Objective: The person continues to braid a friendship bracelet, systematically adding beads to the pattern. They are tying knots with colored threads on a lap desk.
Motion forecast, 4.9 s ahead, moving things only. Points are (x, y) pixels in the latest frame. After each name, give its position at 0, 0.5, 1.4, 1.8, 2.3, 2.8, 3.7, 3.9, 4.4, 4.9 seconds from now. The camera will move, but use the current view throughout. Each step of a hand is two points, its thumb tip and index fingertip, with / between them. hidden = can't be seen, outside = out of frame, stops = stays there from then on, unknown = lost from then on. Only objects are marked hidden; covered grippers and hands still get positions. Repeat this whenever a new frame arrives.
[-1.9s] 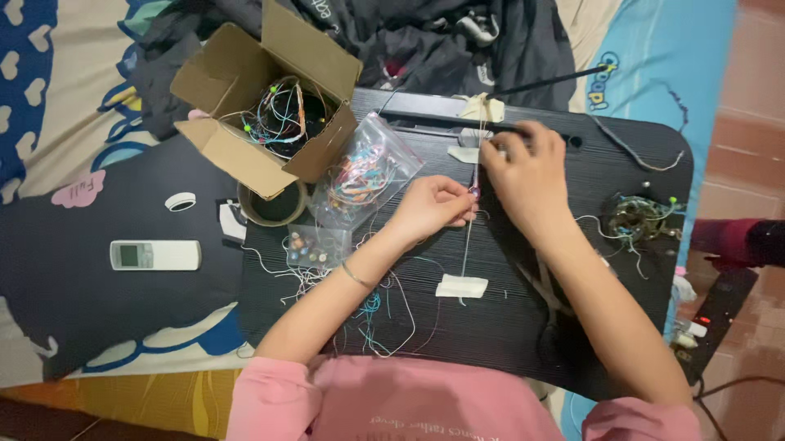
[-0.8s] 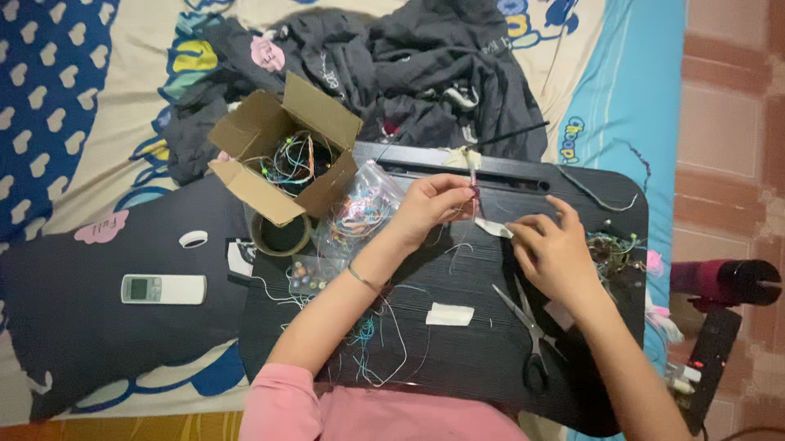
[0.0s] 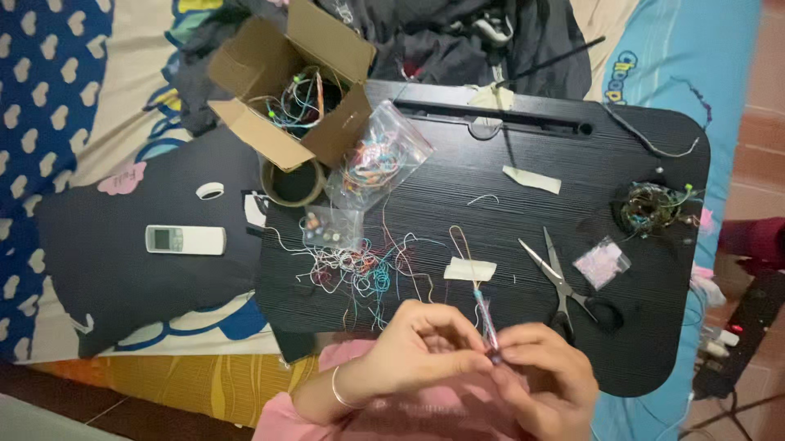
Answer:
braided thread bracelet with bead: (493, 348) (485, 322) (484, 323) (479, 317) (470, 304) (476, 318) (476, 310) (479, 316) (473, 310) (458, 295)
left hand: (488, 363)/(483, 353) (480, 339)/(476, 337) (476, 352)/(477, 341) (476, 332)/(474, 337) (472, 317)/(464, 330) (477, 329)/(470, 329) (478, 323)/(467, 327) (481, 326)/(471, 332) (475, 316)/(464, 325) (457, 293)/(452, 303)
right hand: (495, 369)/(503, 355) (485, 349)/(492, 328) (488, 347)/(490, 342) (482, 337)/(485, 335) (471, 324)/(477, 325) (470, 335)/(483, 330) (490, 337)/(495, 329) (518, 340)/(512, 339) (525, 374)/(506, 378) (703, 408)/(703, 415)

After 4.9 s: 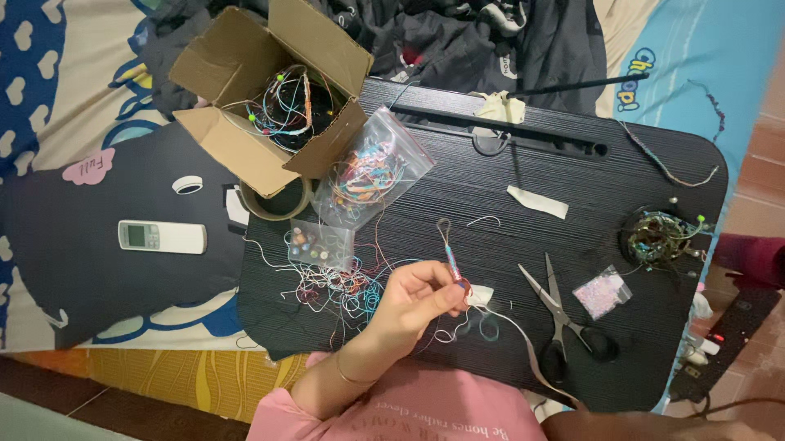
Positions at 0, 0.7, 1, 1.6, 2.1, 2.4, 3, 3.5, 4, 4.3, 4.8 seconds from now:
braided thread bracelet with bead: (460, 281) (486, 315) (489, 313) (473, 288) (451, 308) (513, 327) (561, 181) (533, 200) (503, 194) (500, 193) (497, 205)
left hand: (464, 291)/(458, 300) (484, 334)/(478, 318) (486, 328)/(473, 319) (465, 302)/(448, 301) (453, 329)/(437, 316) (504, 350)/(494, 338) (553, 206)/(543, 192) (537, 213)/(526, 206) (501, 215)/(496, 212) (497, 215)/(490, 204) (494, 236)/(484, 204)
right hand: (698, 395)/(696, 401) (497, 327)/(494, 325) (499, 324)/(496, 327) (559, 325)/(555, 371) (682, 331)/(649, 314) (528, 312)/(503, 303) (579, 142)/(567, 138) (536, 167)/(537, 161) (547, 71)/(530, 63) (541, 161)/(551, 135) (497, 218)/(508, 190)

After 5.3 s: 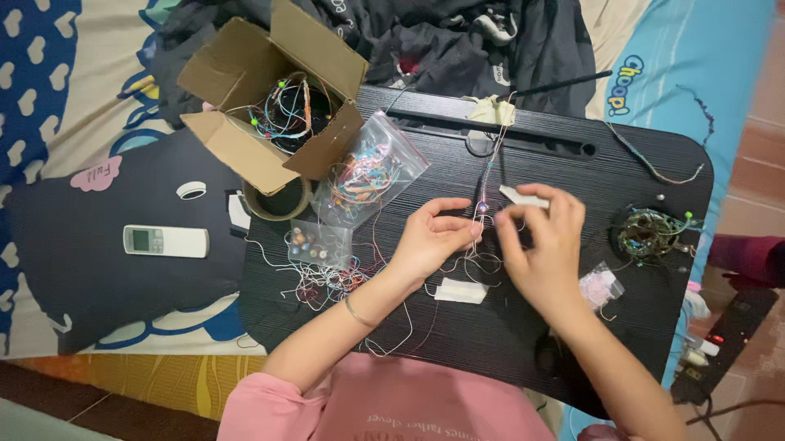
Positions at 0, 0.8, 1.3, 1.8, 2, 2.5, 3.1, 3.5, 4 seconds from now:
left hand: (480, 232)/(469, 204) (390, 226)/(387, 211) (465, 247)/(467, 240) (482, 234)/(482, 237) (480, 255)/(479, 259) (462, 319)/(468, 313) (462, 311)/(464, 312) (450, 317)/(455, 323) (456, 321)/(454, 327)
right hand: (498, 215)/(504, 215) (480, 280)/(475, 279) (461, 299)/(461, 303) (468, 294)/(467, 293) (494, 281)/(488, 276) (473, 287)/(463, 290) (461, 322)/(455, 331) (488, 303)/(484, 293) (488, 302)/(489, 281)

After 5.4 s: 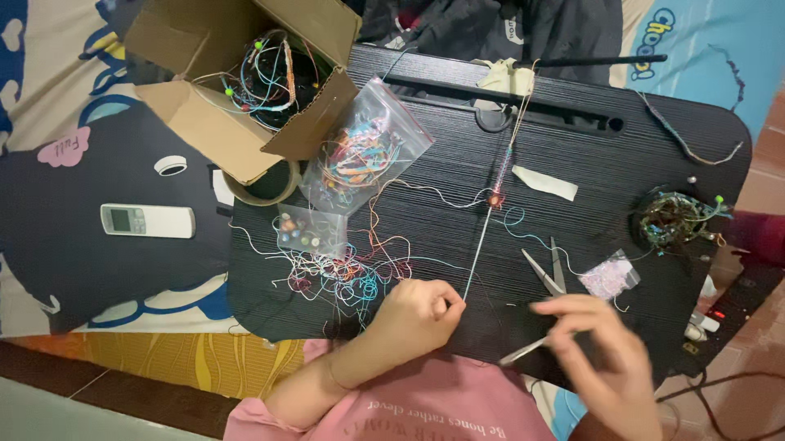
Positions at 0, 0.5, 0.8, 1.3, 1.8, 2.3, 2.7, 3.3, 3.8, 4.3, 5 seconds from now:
strip of white masking tape: (525, 350) (497, 315) (437, 366) (507, 342) (475, 284) stops
left hand: (455, 305)/(458, 317) (463, 306)/(462, 312) (449, 305)/(447, 318) (453, 298)/(449, 305) (462, 298)/(446, 310) (467, 301)/(456, 312) (468, 300)/(455, 316) (461, 307)/(463, 271) (446, 321)/(458, 269) (474, 223)/(480, 181) (486, 198)/(489, 195)
right hand: (549, 335)/(544, 345) (507, 304)/(507, 308) (441, 342)/(434, 356) (515, 325)/(522, 336) (491, 279)/(499, 286) (487, 279)/(493, 283) (479, 278)/(490, 281) (475, 277)/(490, 281) (468, 292)/(488, 267) (498, 240)/(516, 207) (501, 207)/(518, 183)

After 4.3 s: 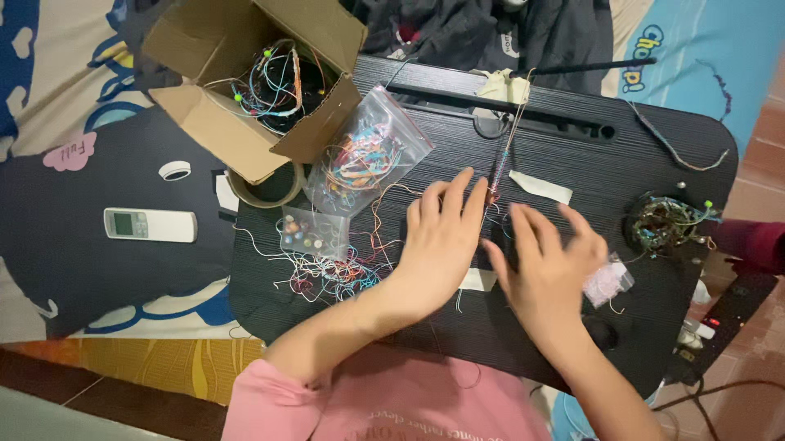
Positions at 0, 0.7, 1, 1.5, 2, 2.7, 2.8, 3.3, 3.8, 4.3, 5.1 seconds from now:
left hand: (470, 226)/(476, 186) (482, 202)/(484, 200) (473, 200)/(485, 189) (480, 214)/(486, 192) (484, 202)/(491, 191) (481, 211)/(485, 194) (479, 209)/(483, 195) (478, 205)/(479, 188) (477, 200)/(484, 178) (475, 197)/(481, 182) (476, 195)/(479, 188)
right hand: (494, 243)/(511, 211) (496, 211)/(512, 187) (485, 216)/(492, 188) (486, 205)/(503, 176) (488, 209)/(503, 190) (489, 203)/(499, 193) (491, 204)/(497, 197) (498, 205)/(503, 191) (495, 192)/(507, 153) (513, 119)/(517, 89) (504, 114)/(504, 100)

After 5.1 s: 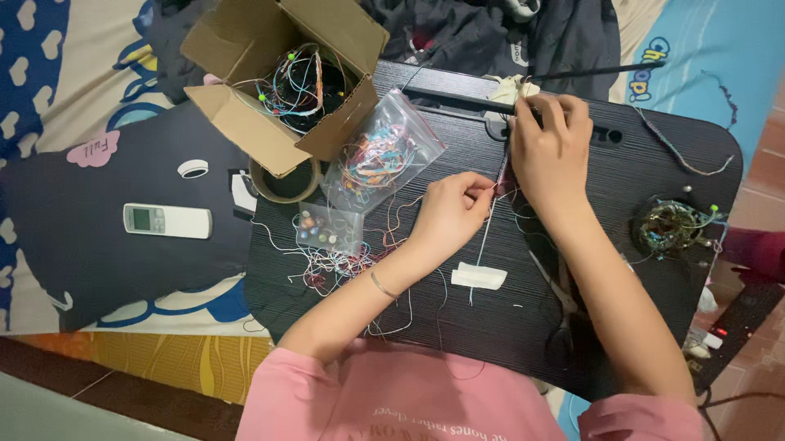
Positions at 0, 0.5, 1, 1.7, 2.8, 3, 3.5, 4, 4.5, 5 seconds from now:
left hand: (489, 195)/(492, 188) (484, 191)/(486, 187) (481, 193)/(486, 191) (479, 191)/(482, 191) (456, 197)/(461, 189) (461, 214)/(468, 201) (470, 295)/(453, 297) (466, 289)/(454, 305) (470, 290)/(459, 301) (459, 289)/(452, 310)
right hand: (518, 117)/(518, 103) (473, 302)/(475, 289) (469, 298)/(483, 311) (429, 353)/(459, 288) (546, 229)/(546, 217) (483, 280)/(484, 276) (471, 313)/(479, 312) (476, 308)/(481, 312) stops

